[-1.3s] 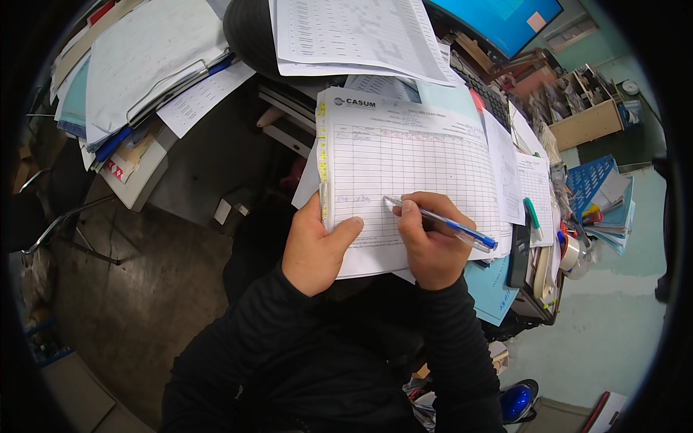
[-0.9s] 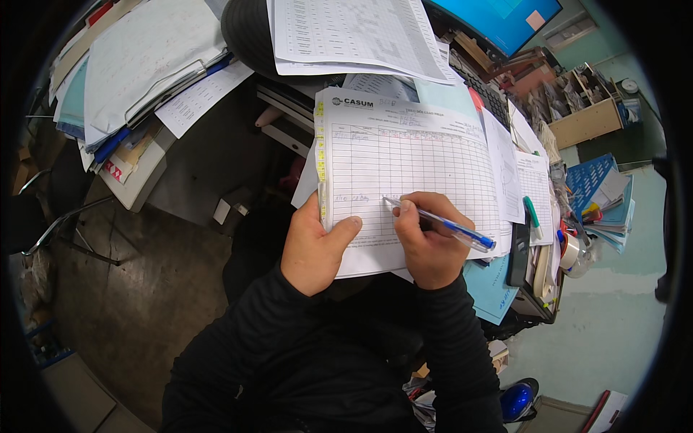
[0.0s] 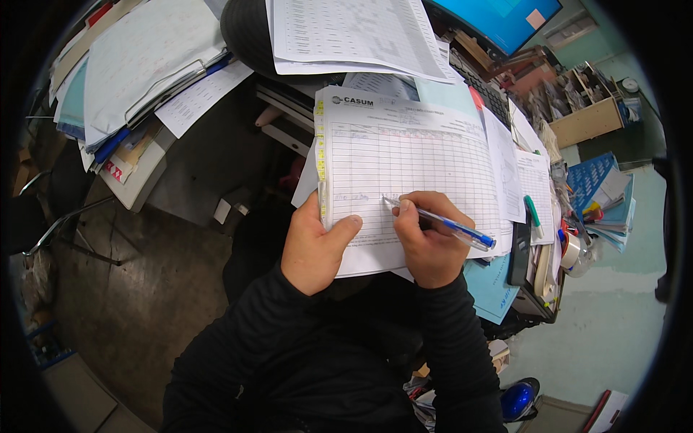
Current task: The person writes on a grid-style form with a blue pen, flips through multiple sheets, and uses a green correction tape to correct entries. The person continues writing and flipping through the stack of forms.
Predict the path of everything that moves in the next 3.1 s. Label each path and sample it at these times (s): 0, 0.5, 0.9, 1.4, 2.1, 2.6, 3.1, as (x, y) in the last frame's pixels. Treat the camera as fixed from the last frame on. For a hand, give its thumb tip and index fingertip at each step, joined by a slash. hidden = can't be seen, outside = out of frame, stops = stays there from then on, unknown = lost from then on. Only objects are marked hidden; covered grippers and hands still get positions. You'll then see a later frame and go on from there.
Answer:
blue ballpoint pen: (440, 221) (438, 218) (439, 220) (518, 281) (441, 218) (436, 229) (432, 228)
right hand: (401, 207)/(403, 200) (400, 204)/(402, 198) (401, 206)/(403, 201) (505, 243)/(508, 219) (414, 206)/(415, 197) (408, 209)/(409, 204) (404, 207)/(406, 203)

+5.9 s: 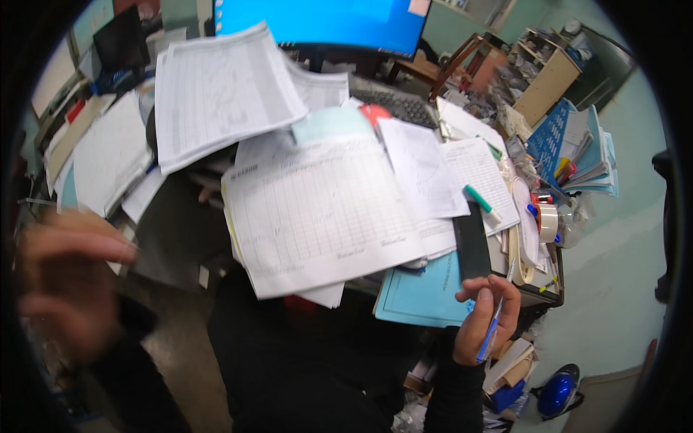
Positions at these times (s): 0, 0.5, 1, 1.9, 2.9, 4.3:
blue ballpoint pen: (491, 329) (504, 301) (487, 291) (548, 249) (424, 213) (450, 247)
CASUM book of grid forms with yellow tabs: (323, 214) (323, 214) (322, 214) (336, 210) (374, 134) (387, 184)
black smartphone: (471, 245) (471, 245) (471, 244) (533, 222) (522, 217) (522, 217)
right hand: (487, 292)/(490, 276) (496, 268)/(504, 253) (474, 273)/(497, 249) (524, 248)/(549, 224) (408, 208)/(407, 186) (405, 265)/(448, 200)

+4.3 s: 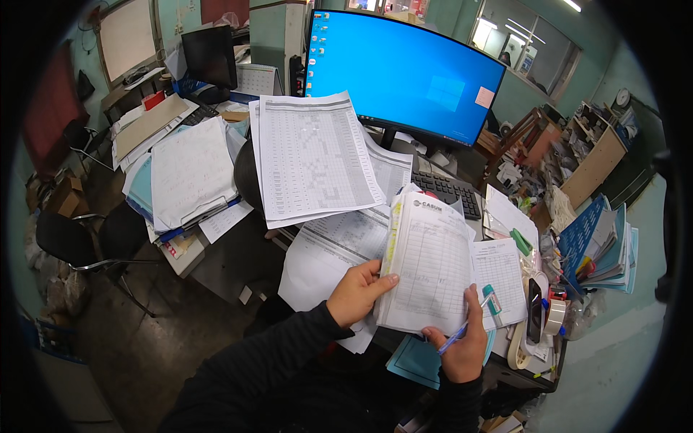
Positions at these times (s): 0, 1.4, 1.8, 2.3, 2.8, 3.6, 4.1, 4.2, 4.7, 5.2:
blue ballpoint pen: (461, 328) (454, 330) (449, 331) (451, 329) (456, 329) (410, 331) (415, 327) (418, 327) (421, 331) (471, 337)
CASUM book of grid forms with yellow tabs: (428, 265) (420, 275) (418, 274) (418, 269) (420, 268) (362, 278) (318, 265) stops
bunch of printed table sheets with gray headers: (314, 155) (314, 155) (314, 155) (314, 155) (314, 155) (314, 155) (316, 156) (319, 159) (333, 183) (381, 265)
left hand: (395, 275)/(405, 268) (376, 278)/(384, 274) (378, 283)/(386, 278) (389, 287)/(397, 276) (393, 284)/(399, 273) (280, 265)/(280, 259) (273, 186)/(278, 193) (274, 190)/(279, 194) (275, 235)/(281, 231) (303, 298)/(308, 295)
right hand: (423, 334)/(470, 291) (413, 337)/(455, 298) (414, 339)/(456, 300) (415, 338)/(459, 298) (417, 341)/(462, 297) (400, 342)/(398, 313) (406, 342)/(402, 307) (410, 341)/(406, 307) (386, 357)/(409, 309) (452, 320)/(477, 295)

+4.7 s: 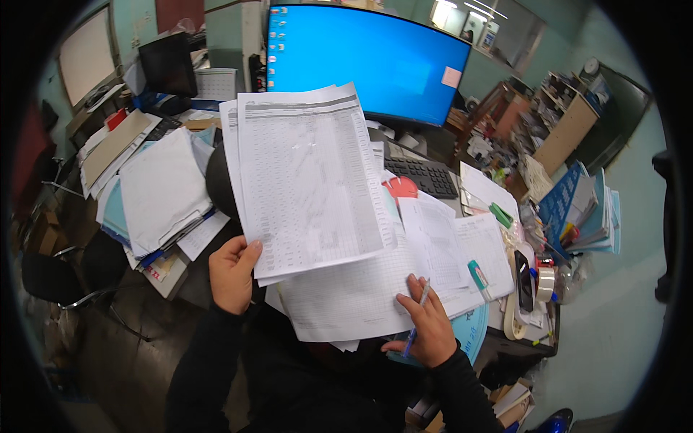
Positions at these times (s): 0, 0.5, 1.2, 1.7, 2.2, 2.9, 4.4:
blue ballpoint pen: (417, 318) (466, 317) (479, 258) stops
green correction tape: (479, 279) (479, 279) (483, 281) (506, 259) (469, 248) (458, 263) (455, 264)
bunch of printed table sheets with gray headers: (307, 182) (367, 257) (383, 272) (390, 285) stops
left hand: (256, 242)/(262, 237) (295, 303)/(299, 298) (405, 329)/(416, 291) (429, 328)/(428, 286) (434, 330)/(433, 290) unknown
right hand: (386, 347)/(402, 297) (446, 301)/(467, 274) (486, 292)/(496, 283) (500, 266)/(497, 255) (460, 252)/(457, 245) (447, 259)/(447, 266) (443, 261)/(445, 269)

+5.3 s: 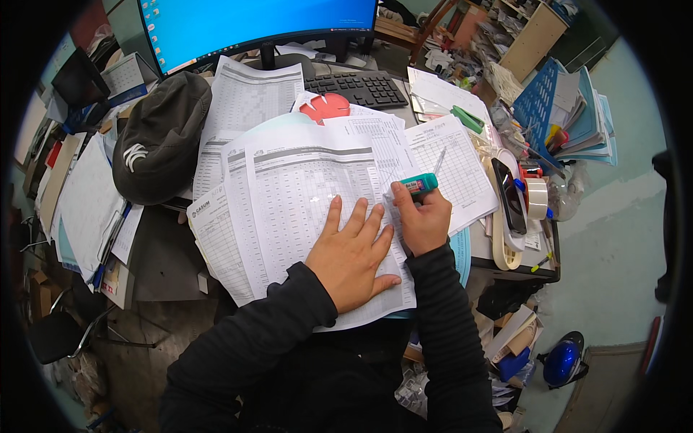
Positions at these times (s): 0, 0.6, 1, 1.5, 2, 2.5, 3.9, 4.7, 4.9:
blue ballpoint pen: (439, 163) (439, 163) (439, 163) (439, 163) (439, 163) (439, 163) (426, 176) (426, 222) (416, 224)
green correction tape: (414, 186) (457, 184) (501, 198) (498, 194) (498, 193) (470, 175) (466, 214) hidden hidden
bunch of printed table sheets with gray headers: (321, 231) (321, 231) (321, 231) (321, 231) (321, 231) (321, 231) (321, 231) (308, 223) (293, 231)
right hand: (396, 186)/(401, 194) (442, 172)/(435, 176) (513, 187)/(488, 185) (499, 189)/(486, 178) (510, 183)/(488, 173) (458, 164)/(459, 162) (403, 169)/(400, 172) (443, 185)/(442, 170) (440, 198)/(440, 176)

